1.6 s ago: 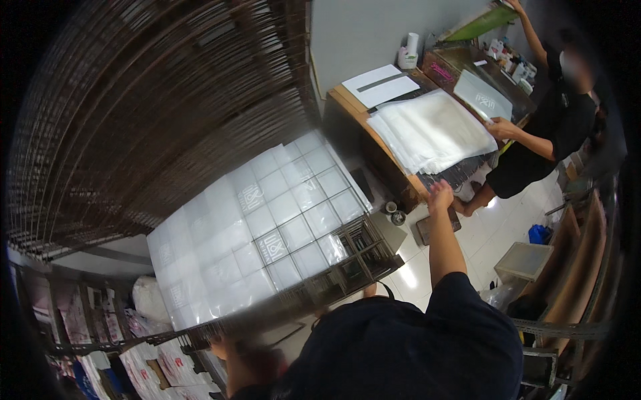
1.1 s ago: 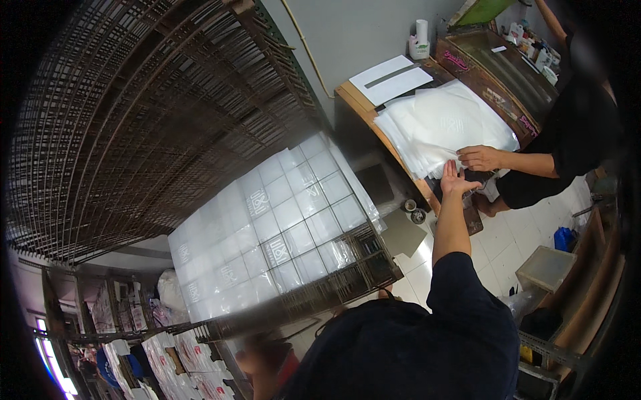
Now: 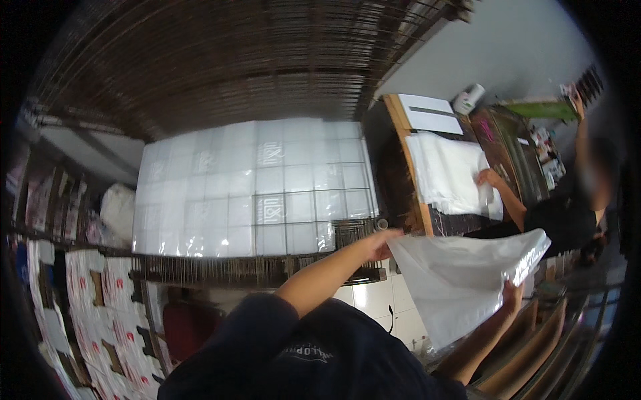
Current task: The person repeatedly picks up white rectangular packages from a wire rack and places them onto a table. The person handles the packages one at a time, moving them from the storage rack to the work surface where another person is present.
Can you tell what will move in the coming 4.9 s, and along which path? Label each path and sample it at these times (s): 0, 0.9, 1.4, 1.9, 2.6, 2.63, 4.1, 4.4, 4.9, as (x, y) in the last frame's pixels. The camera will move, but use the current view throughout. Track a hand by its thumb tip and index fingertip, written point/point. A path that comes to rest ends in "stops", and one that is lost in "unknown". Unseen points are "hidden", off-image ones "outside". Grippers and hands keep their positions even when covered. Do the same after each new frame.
translucent plastic bag with white logo: (466, 280) (287, 203) (282, 211) (281, 211) (276, 210) (276, 210) (270, 210) stops
left hand: (393, 235)/(398, 241) (221, 247)/(220, 242) (228, 249)/(222, 245) (227, 250)/(225, 249) (226, 252)/(222, 250) (226, 252)/(222, 250) (237, 291)/(233, 288) (255, 309)/(253, 302) outside
right hand: (513, 274)/(520, 259) (353, 193)/(354, 182) (341, 200)/(345, 193) (341, 198)/(346, 192) (339, 203)/(343, 198) (339, 203)/(343, 198) (373, 264)/(386, 251) (372, 270)/(381, 254) (388, 269)/(388, 255)

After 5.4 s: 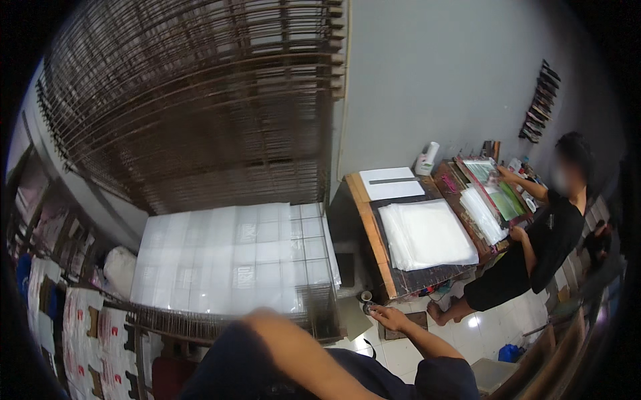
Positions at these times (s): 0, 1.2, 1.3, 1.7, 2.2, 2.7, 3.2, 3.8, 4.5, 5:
translucent plastic bag with white logo: hidden (511, 190) (511, 190) (511, 190) (511, 190) (434, 218) (346, 223) (292, 208) (284, 238) (283, 237)
left hand: outside outside outside (287, 325)/(284, 322) (254, 344)/(252, 343) (331, 308)/(327, 308) (360, 287)/(369, 297) (274, 211)/(277, 206) (273, 284)/(265, 274) (272, 282)/(265, 274)
right hand: (372, 314)/(372, 307) (382, 320)/(386, 319) (390, 306)/(392, 304) (436, 261)/(433, 262) (467, 266)/(451, 260) (422, 272)/(423, 271) (432, 303)/(439, 287) (370, 211)/(364, 194) (342, 278)/(343, 271) (341, 272)/(343, 265)

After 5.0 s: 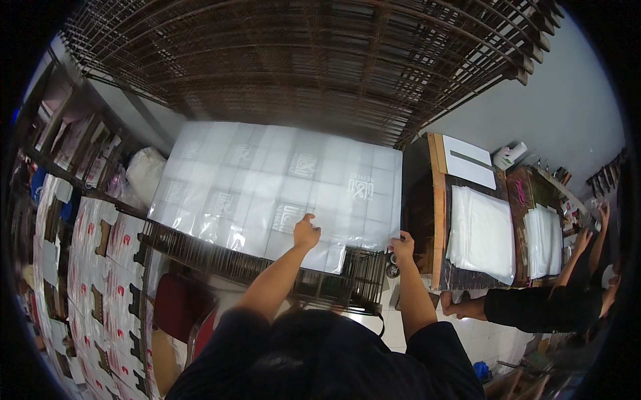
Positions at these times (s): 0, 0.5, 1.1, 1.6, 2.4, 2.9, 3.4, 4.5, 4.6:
translucent plastic bag with white logo: hidden hidden hidden hidden (564, 262) (564, 262) (564, 262) (500, 241) (493, 236)
hinged wire drying rack shelf: (306, 55) (306, 55) (306, 55) (306, 55) (287, 39) (283, 59) (284, 196) (269, 191) (269, 191)
left hand: (318, 229)/(312, 217) (317, 229)/(310, 219) (307, 225)/(300, 213) (275, 239)/(267, 228) (354, 36)/outside (359, 69)/(339, 34) (291, 291)/(284, 288) (315, 303)/(307, 292) (319, 300)/(315, 292)
right hand: (393, 240)/(397, 232) (392, 240)/(396, 234) (394, 239)/(397, 232) (397, 238)/(403, 232) (425, 285)/(429, 282) (438, 295)/(441, 293) (476, 265)/(476, 259) (499, 216)/(518, 199) (491, 213)/(512, 193)

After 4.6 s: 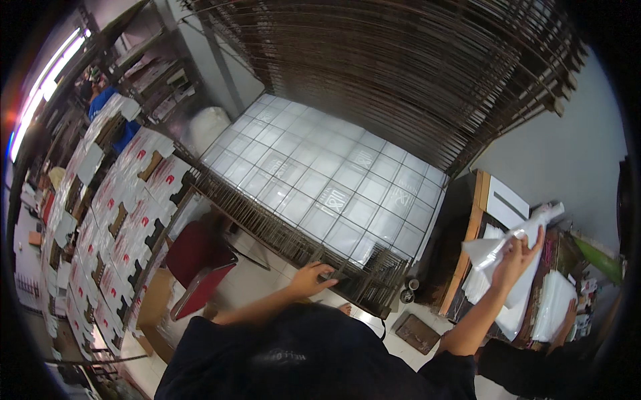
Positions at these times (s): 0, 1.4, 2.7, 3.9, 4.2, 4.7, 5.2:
translucent plastic bag with white logo: (511, 255) (212, 113) (267, 117) (271, 119) (273, 119) (277, 115) (277, 115)
left hand: (335, 282)/(334, 274) (193, 126)/(199, 122) (208, 215)/(210, 215) (216, 223)/(219, 223) (218, 224)/(220, 223) (239, 214)/(242, 212) (288, 239)/(290, 233)
right hand: (514, 239)/(537, 227) (274, 133)/(281, 118) (302, 135)/(308, 130) (306, 137)/(311, 133) (305, 139)/(310, 135) (357, 177)/(363, 172) (469, 303)/(471, 311)

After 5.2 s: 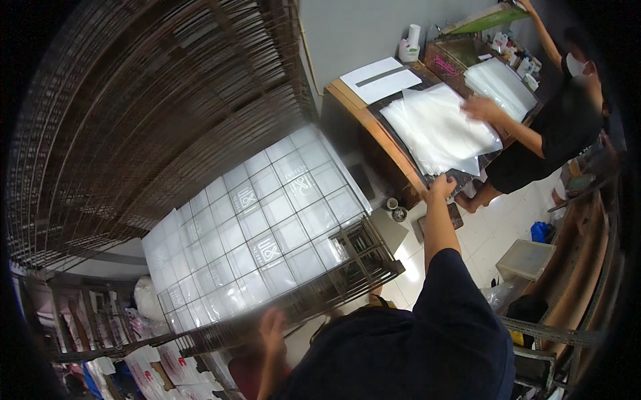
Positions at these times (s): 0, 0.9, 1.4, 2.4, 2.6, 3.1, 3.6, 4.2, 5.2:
translucent plastic bag with white logo: (443, 128) (467, 170) (502, 246) (184, 314) (166, 315) (185, 304) (184, 298) (185, 299) (186, 303)
left hand: (279, 317)/(275, 311) (380, 222)/(379, 229) (443, 229)/(448, 234) (158, 342)/(155, 337) (159, 352)/(155, 348) (180, 339)/(175, 344) (179, 337)/(174, 341) (179, 337)/(174, 343) (256, 321)/(243, 314)
right hand: (438, 172)/(447, 174) (482, 191)/(485, 182) (521, 264)/(530, 229) (212, 287)/(207, 276) (203, 296)/(202, 287) (221, 297)/(221, 290) (221, 294)/(221, 285) (222, 293)/(221, 285) (325, 233)/(328, 226)

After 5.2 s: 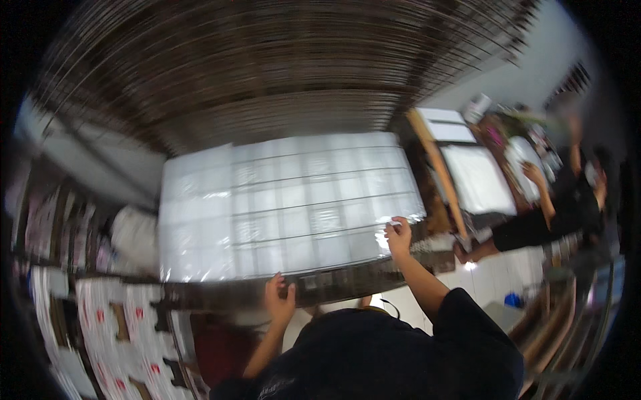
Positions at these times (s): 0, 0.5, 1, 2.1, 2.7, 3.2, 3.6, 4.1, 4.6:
translucent plastic bag with white logo: (526, 165) (526, 165) (523, 183) (539, 248) (425, 223) (243, 183) (240, 179) (246, 178) (243, 176)
left hand: (291, 286)/(279, 274) (345, 285)/(340, 274) (369, 301)/(362, 293) (464, 232)/(464, 232) (299, 201)/(306, 198) (178, 202)/(184, 194) (214, 218)/(212, 215) (212, 214)/(206, 211) (206, 227)/(193, 222)
right hand: (388, 224)/(393, 220) (474, 220)/(473, 221) (457, 199)/(464, 189) (550, 271)/(552, 263) (484, 179)/(479, 173) (355, 146)/(352, 133) (324, 189)/(320, 179) (321, 187)/(318, 177) (318, 187)/(316, 178)

